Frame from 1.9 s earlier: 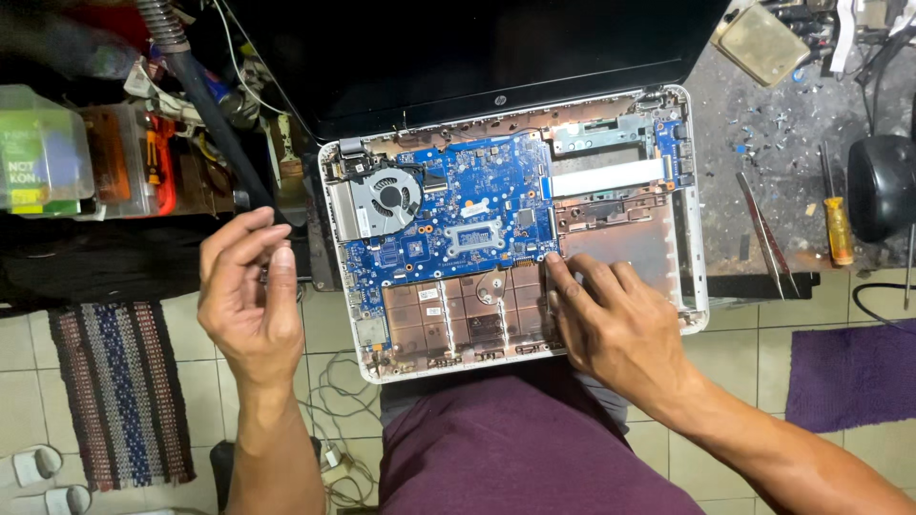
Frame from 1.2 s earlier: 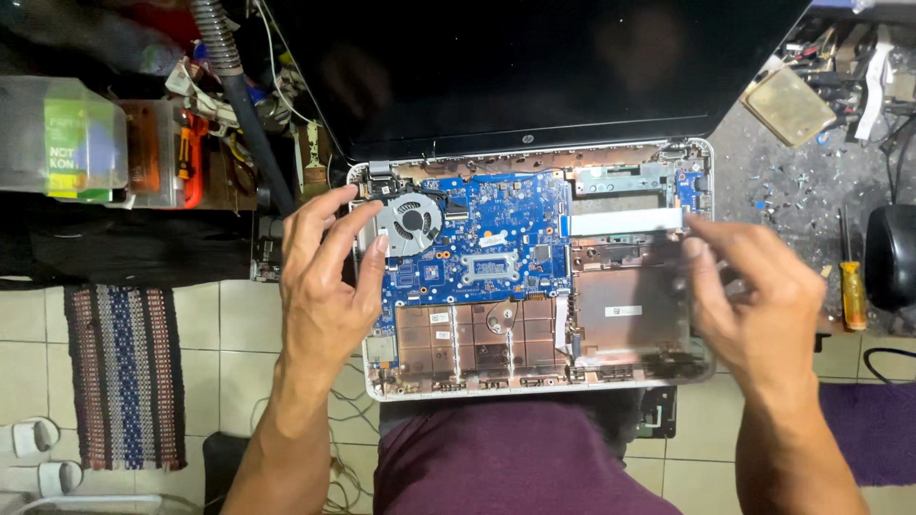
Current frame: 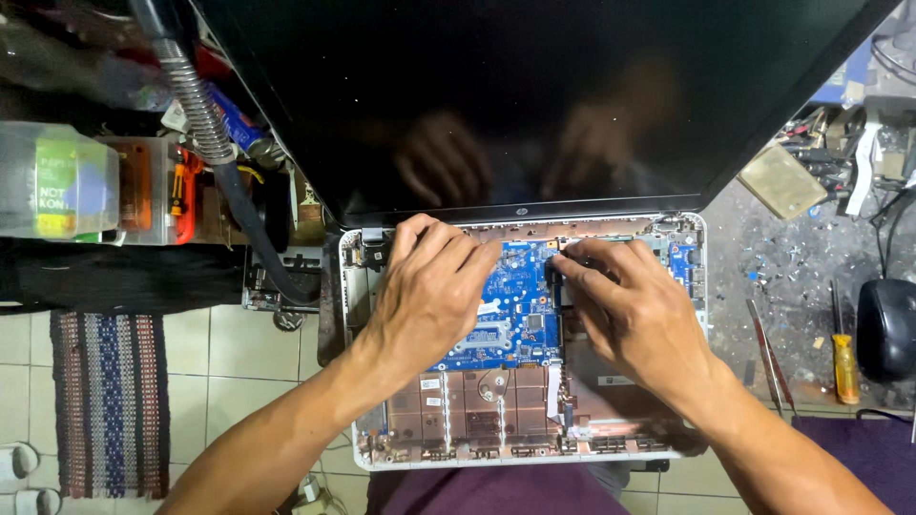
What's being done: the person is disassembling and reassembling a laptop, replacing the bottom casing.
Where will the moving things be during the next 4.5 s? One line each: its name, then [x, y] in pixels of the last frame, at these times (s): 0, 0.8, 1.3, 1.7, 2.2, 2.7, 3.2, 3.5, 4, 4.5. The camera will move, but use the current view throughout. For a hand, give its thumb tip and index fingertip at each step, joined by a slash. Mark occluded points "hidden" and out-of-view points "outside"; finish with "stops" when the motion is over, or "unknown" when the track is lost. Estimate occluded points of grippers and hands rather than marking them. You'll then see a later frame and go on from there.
thin black laptop wire: [551, 249] [531, 230] [524, 233] [519, 231] [494, 232] [476, 233] [478, 234] [476, 233] [467, 235] [461, 242]
left hand: [481, 264]/[498, 252] [499, 245]/[521, 221] [485, 238]/[501, 239] [476, 240]/[504, 238] [462, 246]/[483, 238] [444, 240]/[457, 237] [434, 247]/[459, 232] [431, 247]/[453, 242] [432, 276]/[457, 249] [444, 273]/[449, 264]
right hand: [575, 282]/[557, 269] [563, 266]/[534, 245] [565, 264]/[542, 242] [554, 261]/[537, 232] [550, 268]/[517, 239] [553, 266]/[505, 234] [561, 276]/[496, 228] [554, 283]/[490, 228] [530, 276]/[488, 227] [522, 275]/[475, 235]

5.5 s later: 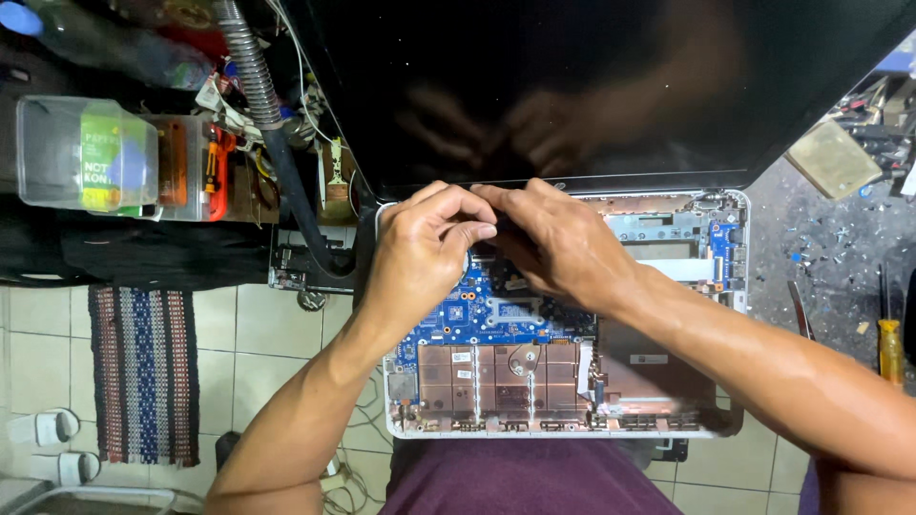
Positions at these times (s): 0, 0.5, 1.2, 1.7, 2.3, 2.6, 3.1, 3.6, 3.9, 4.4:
left hand: [490, 220]/[493, 221] [481, 213]/[486, 208] [487, 222]/[488, 208] [481, 218]/[485, 204] [487, 221]/[489, 204] [479, 211]/[485, 201] [488, 218]/[497, 207] [497, 215]/[491, 201] [497, 215]/[491, 203] [415, 204]/[428, 194]
right hand: [489, 232]/[478, 197] [496, 216]/[497, 216] [494, 220]/[490, 209] [495, 213]/[498, 217] [501, 209]/[501, 213] [505, 209]/[505, 209] [504, 200]/[500, 201] [498, 203]/[503, 214] [508, 202]/[514, 217] [510, 218]/[510, 218]

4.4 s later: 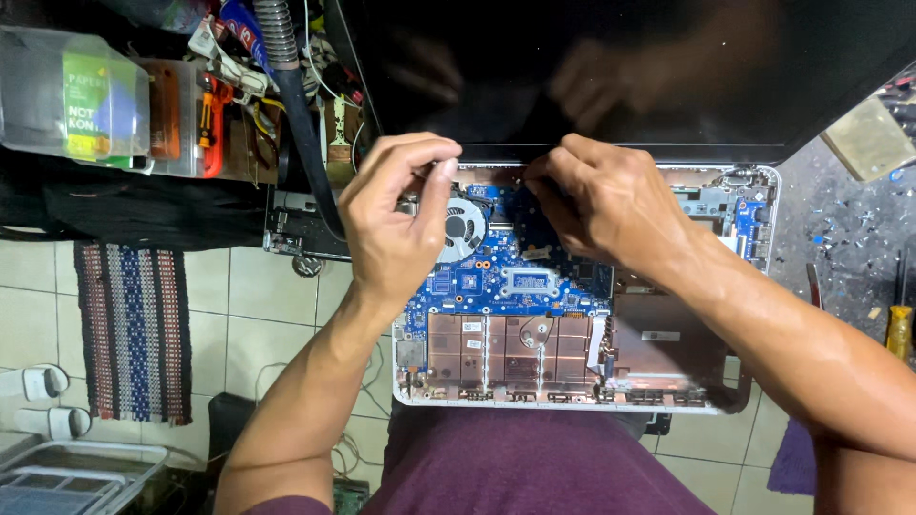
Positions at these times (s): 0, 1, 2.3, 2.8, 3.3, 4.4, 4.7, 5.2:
thin black laptop wire: [521, 177] [518, 185] [509, 182] [507, 181] [523, 175] [528, 165] [532, 176] [561, 175]
left hand: [440, 158]/[455, 147] [392, 138]/[409, 135] [396, 139]/[407, 143] [395, 135]/[407, 144] [394, 131]/[403, 139] [400, 116]/[405, 132] [400, 133]/[393, 140] [523, 210]/[546, 180]
right hand: [534, 180]/[535, 180] [536, 191]/[533, 190] [524, 180]/[524, 182] [556, 186]/[522, 178] [548, 175]/[544, 180] [547, 204]/[546, 166] [532, 241]/[548, 171] [583, 229]/[583, 189]

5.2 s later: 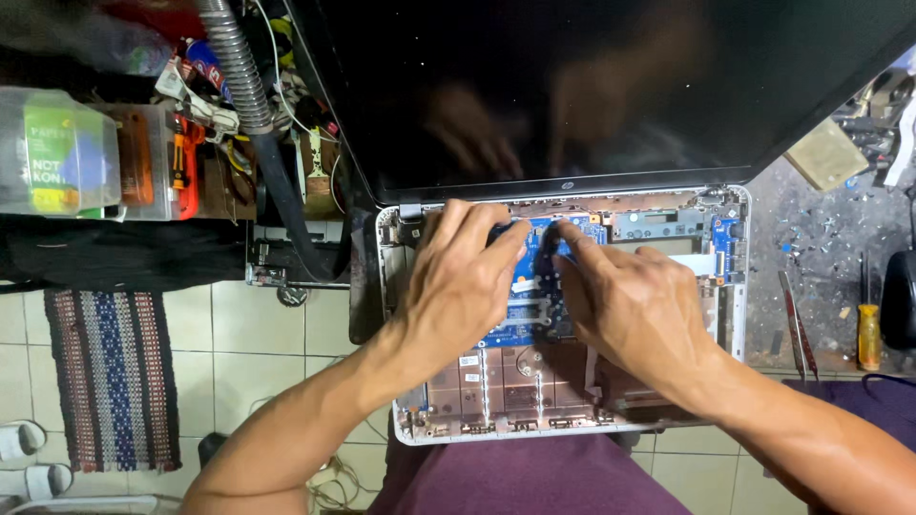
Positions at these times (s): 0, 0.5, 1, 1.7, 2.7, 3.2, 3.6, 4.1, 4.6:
metal tweezers with red grip: [797, 328] [797, 328] [797, 328] [830, 331] [705, 191] [692, 196] [713, 194] [711, 193] [593, 256]
thin black laptop wire: [541, 213] [573, 210] [577, 210] [573, 211] [577, 203] [576, 208] [585, 205] [562, 209] [531, 212]
left hand: [507, 249]/[526, 219] [545, 238]/[550, 204] [550, 237]/[556, 209] [545, 245]/[547, 211] [554, 236]/[554, 213] [554, 237]/[554, 214] [560, 234]/[565, 216] [518, 233]/[521, 218] [487, 232]/[501, 208]
right hand: [566, 263]/[563, 224] [610, 240]/[599, 208] [908, 261]/[915, 232] [822, 349]/[837, 322] [646, 197]/[664, 193] [641, 197]/[657, 202] [648, 197]/[666, 198] [647, 200]/[665, 199] [591, 262]/[566, 210]

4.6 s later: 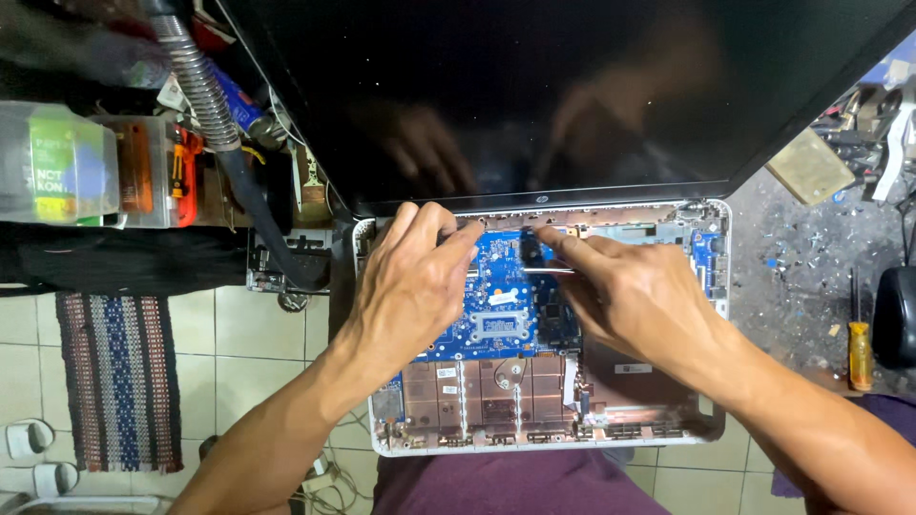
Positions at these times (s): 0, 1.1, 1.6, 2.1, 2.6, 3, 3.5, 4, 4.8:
metal tweezers with red grip: [561, 272] [502, 261] [490, 263] [548, 289] outside outside outside [910, 363] [910, 363]
thin black laptop wire: [508, 225] [488, 226] [488, 228] [537, 233] hidden hidden hidden hidden hidden
left hand: [462, 245]/[476, 221] [463, 254]/[480, 237] [467, 250]/[480, 236] [487, 255]/[510, 231] [569, 325]/[581, 246] [578, 333]/[589, 256] [517, 372]/[528, 321] [513, 368]/[537, 321] [621, 295]/[632, 265]
right hand: [569, 275]/[543, 223] [525, 267]/[508, 244] [517, 273]/[509, 255] [572, 313]/[549, 264] outside outside outside [876, 412]/[871, 394] [827, 464]/[821, 446]

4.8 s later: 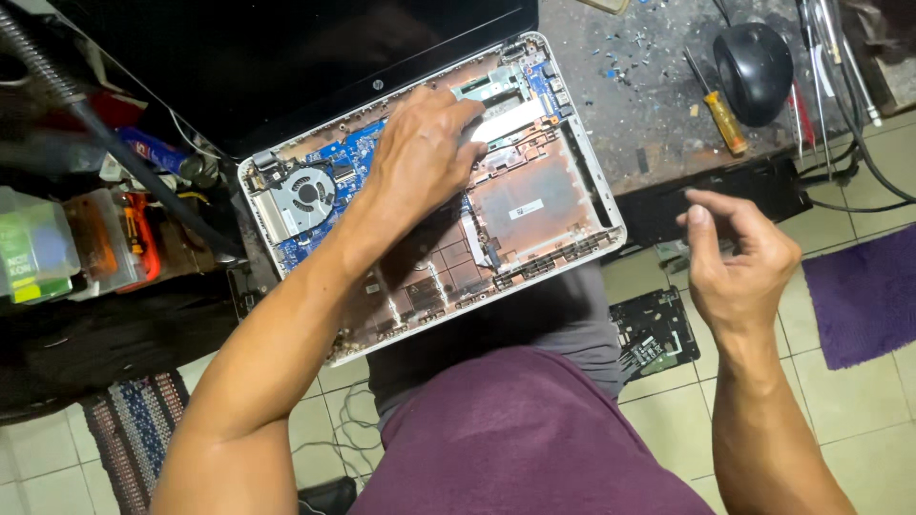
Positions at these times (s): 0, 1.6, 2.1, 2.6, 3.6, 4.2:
black laptop casing panel: [648, 335] [640, 356] [636, 340] [635, 348] [645, 318] [631, 305]
left hand: [480, 145]/[475, 113] [521, 186]/[513, 170] unknown
right hand: [699, 206]/[688, 194] [583, 356]/[586, 349] [573, 341]/[568, 322] [565, 329]/[567, 327] [589, 341]/[596, 331] [619, 318]/[617, 324]

